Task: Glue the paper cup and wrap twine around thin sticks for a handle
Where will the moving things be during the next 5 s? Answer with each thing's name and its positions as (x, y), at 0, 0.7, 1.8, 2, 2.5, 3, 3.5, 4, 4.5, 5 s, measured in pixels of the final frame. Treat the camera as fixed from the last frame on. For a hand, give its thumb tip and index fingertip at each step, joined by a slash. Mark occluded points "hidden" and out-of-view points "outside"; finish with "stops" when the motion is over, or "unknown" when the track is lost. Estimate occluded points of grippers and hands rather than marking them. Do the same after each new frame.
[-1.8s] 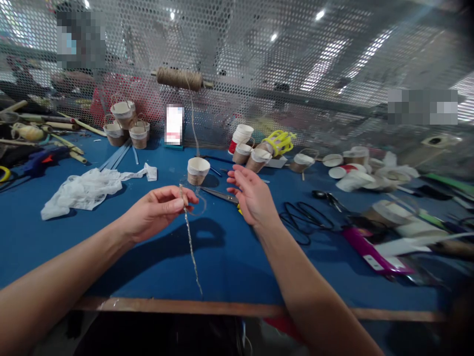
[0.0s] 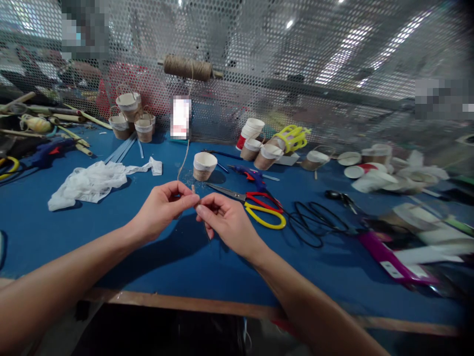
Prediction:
thin stick wrapped with twine: (200, 210) (209, 238) (206, 224) (201, 208) (200, 209) (201, 211) (197, 235) (187, 235) (191, 220) (197, 216)
left hand: (201, 197)/(190, 200) (202, 200)/(194, 202) (203, 200)/(193, 203) (202, 198)/(192, 201) (202, 198)/(191, 201) (202, 198)/(193, 203) (208, 218)/(201, 221) (206, 218)/(199, 221) (202, 217)/(194, 219) (199, 218)/(194, 222)
right hand: (196, 207)/(199, 211) (199, 212)/(201, 215) (197, 210)/(202, 214) (197, 207)/(201, 210) (196, 209)/(198, 213) (194, 209)/(198, 215) (214, 192)/(203, 199) (210, 196)/(205, 206) (212, 191)/(202, 199) (212, 193)/(206, 201)

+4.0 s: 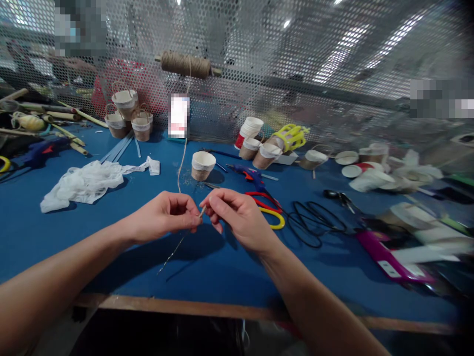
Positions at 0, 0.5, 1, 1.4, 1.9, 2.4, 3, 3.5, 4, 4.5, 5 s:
thin stick wrapped with twine: (184, 237) (188, 222) (195, 218) (187, 237) (188, 246) (188, 249) (186, 251) (184, 253) (185, 240) (196, 217) (194, 213)
left hand: (204, 220)/(197, 223) (200, 219)/(191, 221) (197, 220)/(192, 224) (205, 222)/(196, 223) (209, 224)/(199, 224) (208, 226)/(198, 225) (208, 227)/(195, 225) (205, 227)/(195, 227) (205, 223)/(195, 225) (195, 222)/(190, 228) (193, 215)/(190, 221)
right hand: (208, 197)/(203, 207) (210, 192)/(200, 200) (210, 194)/(204, 202) (205, 199)/(205, 206) (207, 199)/(208, 208) (207, 201)/(207, 208) (210, 197)/(203, 208) (207, 202)/(204, 209) (214, 190)/(204, 204) (203, 203)/(209, 215) (264, 149)/(256, 163)

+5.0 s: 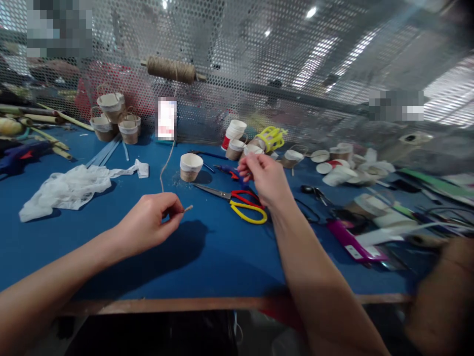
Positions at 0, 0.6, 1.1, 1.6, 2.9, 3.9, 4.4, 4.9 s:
thin stick wrapped with twine: (182, 212) (179, 207) (167, 227) (169, 224) (168, 218) stops
strand of jute twine: (170, 156) (168, 152) (175, 153) (174, 147) (170, 149) stops
blue hot glue gun: (233, 173) (237, 172) (252, 166) (240, 188) stops
left hand: (181, 214)/(179, 220) (178, 206)/(179, 212) (184, 204)/(178, 207) (183, 201)/(179, 205) (184, 196)/(177, 200) stops
right hand: (245, 150)/(239, 163) (235, 172)/(238, 171) (238, 183)/(234, 187) (222, 204)/(221, 211) (222, 207)/(223, 215) (223, 206)/(224, 213) (225, 208)/(228, 218) (225, 207)/(225, 219)

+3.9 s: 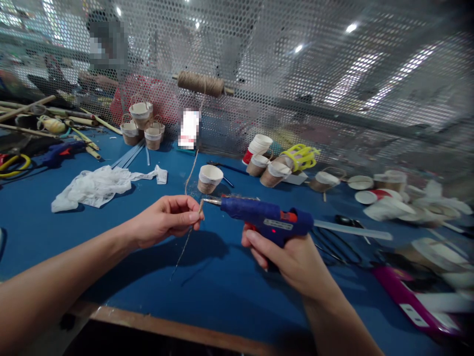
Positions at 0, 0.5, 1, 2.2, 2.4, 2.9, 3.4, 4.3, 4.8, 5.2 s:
thin stick wrapped with twine: (187, 238) (186, 236) (186, 236) (184, 228) (186, 224) (185, 220) (192, 212) (191, 206) (192, 209) (194, 216)
strand of jute twine: (195, 161) (194, 162) (194, 162) (192, 162) (191, 160) (193, 157) (194, 153) (194, 149) (195, 150) (194, 157)
blue hot glue gun: (271, 219) (273, 221) (272, 220) (270, 210) (290, 190) (263, 184) hidden hidden (256, 183) (254, 192)
small blue-handled pliers: (227, 182) (227, 182) (227, 182) (227, 182) (227, 182) (227, 182) (227, 172) (214, 158) stops
left hand: (203, 214)/(198, 218) (202, 213)/(197, 216) (202, 213)/(197, 216) (201, 219)/(196, 222) (200, 217)/(195, 222) (199, 215)/(194, 220) (198, 212)/(193, 219) (196, 204)/(191, 213) (197, 208)/(193, 215) (198, 215)/(194, 221)
right hand: (244, 229)/(245, 237) (247, 232)/(249, 244) (247, 231)/(245, 245) (248, 219)/(247, 227) (269, 193)/(269, 197) (257, 186)/(262, 186) (225, 173)/(227, 170) (219, 164)/(219, 161) (258, 186)/(261, 182) (255, 199)/(258, 196)

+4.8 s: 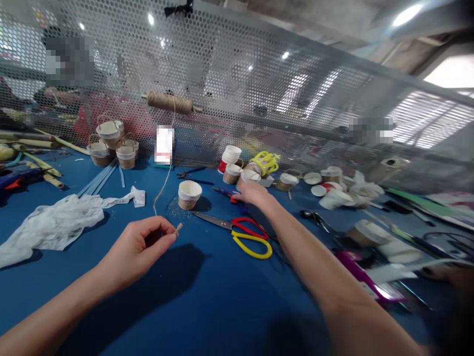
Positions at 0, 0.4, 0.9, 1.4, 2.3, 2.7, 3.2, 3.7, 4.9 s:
thin stick wrapped with twine: (172, 235) (174, 243) (167, 259) (182, 275) (190, 280) (186, 275) (190, 285) (189, 268) (193, 285)
strand of jute twine: (169, 173) (168, 181) (169, 183) (171, 188) (168, 189) (166, 190) (171, 192) (170, 191) (174, 193)
blue hot glue gun: (231, 196) (229, 204) (227, 208) stops
left hand: (176, 235)/(173, 242) (178, 243)/(175, 249) (180, 243)/(176, 248) (183, 244)/(177, 243) (182, 245)/(178, 249) (184, 246)/(178, 248) (189, 250)/(180, 254) (187, 247)/(180, 246) (189, 250)/(182, 251)
right hand: (234, 195)/(236, 190) (233, 208)/(235, 203) (221, 205)/(225, 207) (173, 260)/(173, 266) (181, 266)/(178, 272) (178, 264)/(178, 267) (183, 267)/(188, 268) (183, 255)/(187, 257) (182, 270)/(189, 267)

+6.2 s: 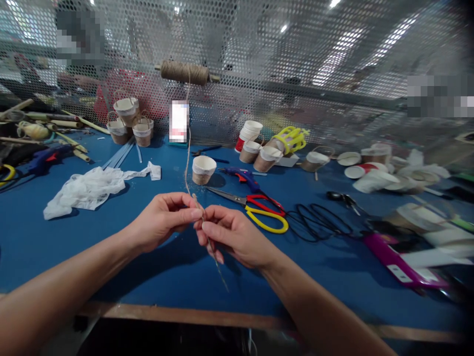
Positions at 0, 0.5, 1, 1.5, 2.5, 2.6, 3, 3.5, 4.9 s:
thin stick wrapped with twine: (210, 243) (207, 218) (196, 210) (206, 230) (212, 250) (207, 238) (203, 212) (203, 224) (199, 211)
left hand: (205, 211)/(197, 214) (205, 202)/(195, 206) (195, 196)/(185, 201) (200, 207)/(191, 210) (201, 216)/(192, 216) (201, 211)/(193, 212) (203, 209)/(194, 208) (202, 207)/(193, 212) (199, 205)/(191, 209)
right hand: (200, 224)/(200, 226) (200, 214)/(199, 219) (191, 205)/(193, 212) (196, 215)/(203, 218) (197, 225)/(204, 226) (194, 220)/(201, 222) (199, 214)/(199, 219) (196, 217)/(202, 222) (195, 215)/(195, 220)

